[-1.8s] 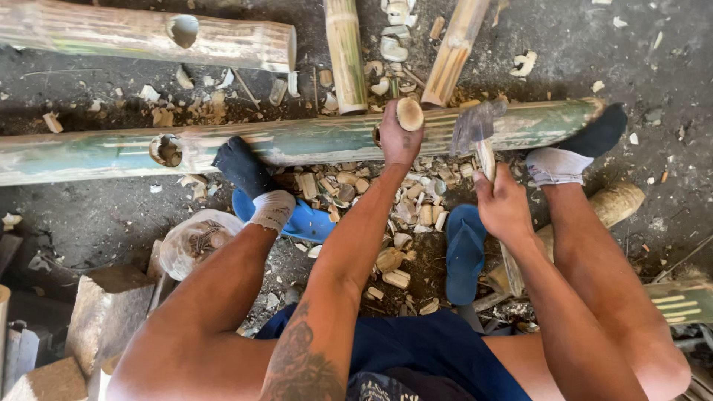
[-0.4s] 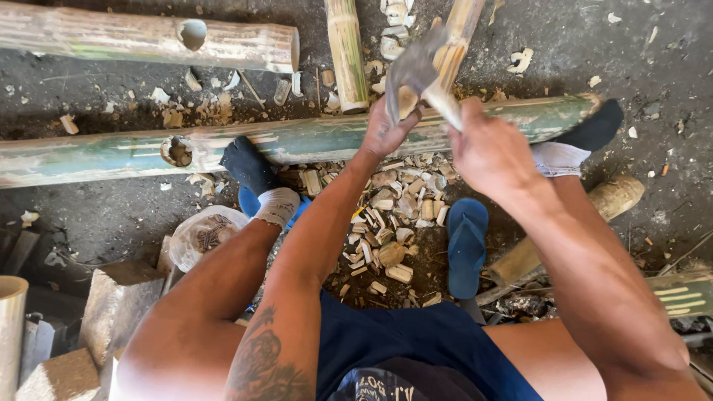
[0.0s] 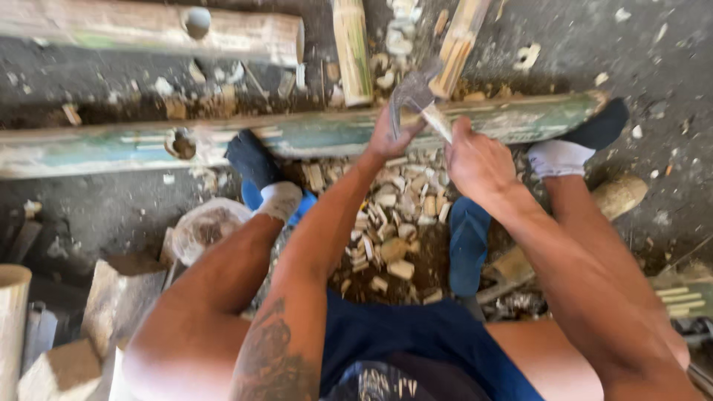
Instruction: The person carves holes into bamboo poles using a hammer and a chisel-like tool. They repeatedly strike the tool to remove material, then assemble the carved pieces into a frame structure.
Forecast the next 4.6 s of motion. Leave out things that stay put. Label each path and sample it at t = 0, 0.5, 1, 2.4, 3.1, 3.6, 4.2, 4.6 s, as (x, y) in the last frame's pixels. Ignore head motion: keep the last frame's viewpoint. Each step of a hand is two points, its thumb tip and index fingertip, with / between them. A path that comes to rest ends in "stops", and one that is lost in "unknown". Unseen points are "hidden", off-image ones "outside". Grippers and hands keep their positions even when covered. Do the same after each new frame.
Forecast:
claw hammer with wooden handle: (435, 118) (435, 121) (431, 137) (458, 141) (406, 113) (413, 113) (422, 141) (473, 122)
chisel with wooden handle: (402, 119) (403, 121) (403, 137) (374, 104) (378, 120) (386, 124) (385, 140) (421, 115)
left hand: (430, 121)/(422, 93) (420, 132)/(419, 104) (420, 144)/(420, 121) (401, 102)/(388, 91) (403, 117)/(389, 104) (410, 123)/(400, 105) (411, 135)/(402, 114) (434, 132)/(431, 107)
right hand: (450, 140)/(463, 126) (443, 145)/(455, 131) (441, 165)/(452, 150) (446, 153)/(452, 160) (425, 134)/(439, 121) (430, 140)/(444, 119) (435, 161)/(449, 140) (465, 141)/(478, 142)

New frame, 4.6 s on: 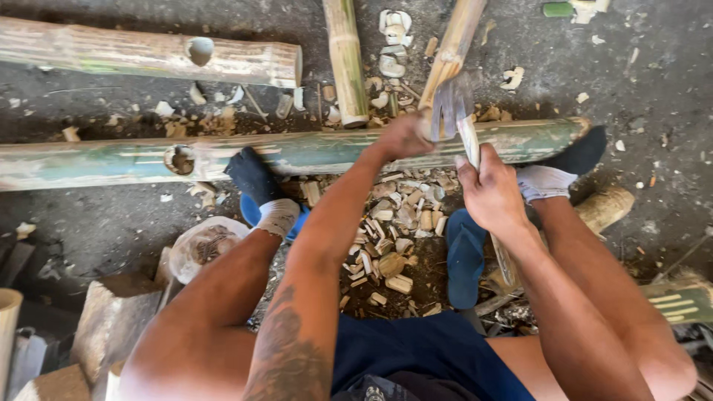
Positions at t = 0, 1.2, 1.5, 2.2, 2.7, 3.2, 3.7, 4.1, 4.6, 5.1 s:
claw hammer with wooden handle: (469, 140) (439, 112) (452, 75) (420, 146) (419, 158) (415, 122) (456, 137) (437, 204) (439, 242) (420, 250)
chisel with wooden handle: (419, 131) (385, 118) (380, 128) (391, 149) (391, 162) (391, 159) (406, 172) (403, 169) (390, 198) (392, 196)
left hand: (432, 147)/(428, 123) (414, 115)/(407, 100) (408, 128)/(399, 115) (414, 152)/(404, 136) (413, 160)/(409, 138) (409, 169)/(403, 149) (425, 189)/(425, 164) (415, 189)/(418, 159) (381, 199)/(399, 200) (379, 197)/(406, 196)
right hand: (462, 159)/(475, 160) (443, 139)/(459, 133) (457, 121)/(466, 116) (440, 173)/(448, 165) (440, 181)/(447, 164) (424, 137)/(429, 123) (448, 155)/(452, 142) (437, 222)/(440, 210) (440, 252)/(452, 245) (423, 255)/(442, 251)

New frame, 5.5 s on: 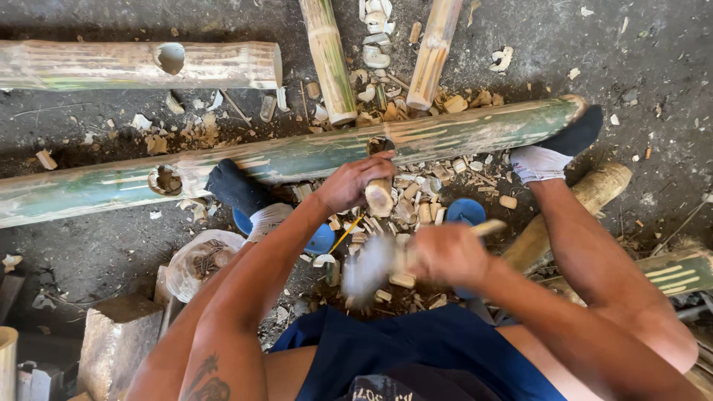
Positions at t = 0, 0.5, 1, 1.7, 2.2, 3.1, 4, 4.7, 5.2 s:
claw hammer with wooden handle: (401, 258) (398, 210) (391, 268) (402, 237) (397, 239) (388, 275) (397, 217) (454, 197) (430, 242)
chisel with wooden handle: (379, 184) (381, 173) (376, 174) (379, 175) (379, 171) (373, 165) (375, 155) (392, 190) (390, 183)
left hand: (379, 199)/(393, 176) (384, 188)/(394, 177) (373, 188)/(391, 162) (377, 188)/(387, 175) (389, 192)/(390, 169) (376, 187)/(386, 151) (372, 174)/(386, 148) (392, 196)/(408, 191) (387, 194)/(406, 188)
right hand: (390, 263)/(409, 237) (402, 236)/(424, 226) (395, 263)/(412, 248) (404, 247)/(425, 241) (402, 255)/(425, 248) (385, 262)/(406, 243) (397, 218)/(417, 209) (453, 207)/(465, 212) (428, 251)/(450, 251)

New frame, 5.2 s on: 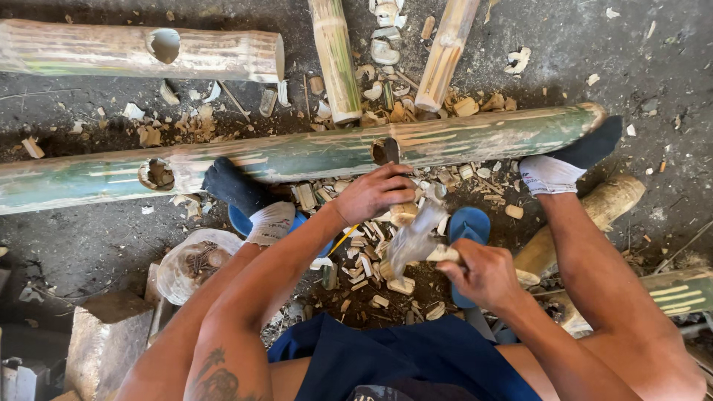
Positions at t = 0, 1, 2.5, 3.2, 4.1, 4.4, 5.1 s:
claw hammer with wooden handle: (439, 253) (453, 226) (474, 153) (483, 174) (439, 244) (421, 283) (436, 226)
chisel with wooden handle: (399, 189) (389, 153) (390, 192) (410, 149) (396, 192) (381, 187) (386, 162)
left hand: (395, 200)/(415, 196) (386, 169)/(399, 144) (402, 201)/(403, 184) (411, 168)/(429, 146) (396, 212)/(416, 188) (388, 205)/(395, 183) (397, 181)/(404, 153)
right hand: (437, 262)/(459, 263) (437, 224)/(448, 209) (475, 156)/(465, 173) (484, 186)/(477, 205) (428, 253)/(447, 247) (404, 260)/(417, 257) (413, 208)/(422, 202)

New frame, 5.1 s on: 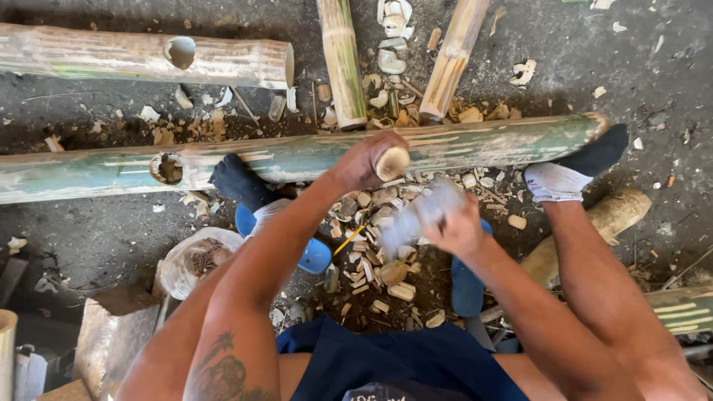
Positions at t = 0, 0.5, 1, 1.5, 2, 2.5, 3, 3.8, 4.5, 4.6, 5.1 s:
claw hammer with wooden handle: (437, 221) (472, 192) (448, 227) (415, 236) (364, 235) (381, 217) (416, 152) (430, 128) (472, 129) (470, 129) (443, 100)
chisel with wooden handle: (389, 159) (404, 178) (367, 189) (365, 178) (358, 170) (368, 163) (370, 130) (377, 122) (356, 92) (362, 96) (403, 110)
left hand: (399, 178)/(405, 151) (411, 199)/(423, 185) (363, 205)/(382, 189) (359, 196)/(378, 174) (356, 185)/(375, 161) (360, 175)/(382, 163) (388, 150)/(398, 129) (385, 136)/(389, 118) (383, 104)/(364, 83) (388, 95)/(370, 80) (431, 112)/(424, 72)
right hand: (414, 202)/(423, 198) (468, 203)/(470, 196) (447, 236)/(452, 237) (411, 248)/(432, 246) (368, 244)/(394, 224) (374, 232)/(406, 218) (417, 165)/(434, 171) (431, 135)/(428, 133) (471, 144)/(468, 161) (469, 141)/(466, 159) (448, 112)/(452, 115)

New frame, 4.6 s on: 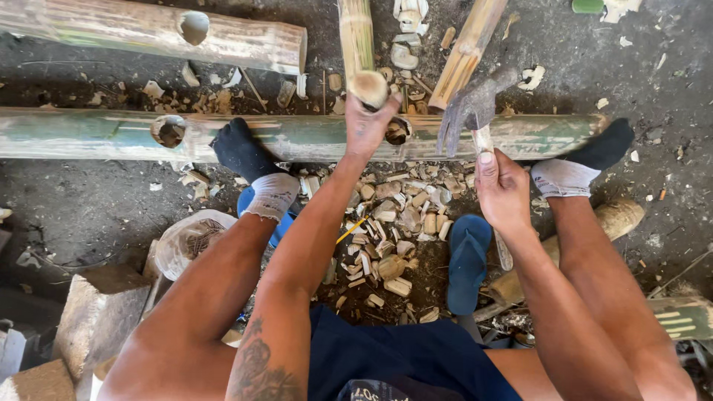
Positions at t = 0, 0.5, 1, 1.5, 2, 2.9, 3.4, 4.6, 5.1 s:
claw hammer with wooden handle: (483, 140) (458, 108) (468, 128) (532, 107) (488, 125) (497, 104) (476, 118) (443, 221) (440, 197)
chisel with wooden handle: (370, 97) (411, 114) (422, 120) (415, 108) (413, 115) (396, 137) (392, 142) (407, 151) hidden
left hand: (397, 98)/(379, 81) (440, 118)/(436, 76) (439, 142)/(436, 104) (431, 118)/(430, 84) (431, 128)/(423, 93) (424, 138)/(416, 119) (421, 156)/(416, 116) (423, 167)/(414, 138) (415, 181)/(410, 165)
right hand: (482, 153)/(477, 171) (464, 122)/(465, 124) (470, 135)/(471, 141) (524, 137)/(516, 142) (485, 140)/(477, 158) (498, 141)/(502, 143) (471, 148)/(474, 143) (436, 219)/(449, 220) (423, 89)/(449, 82)

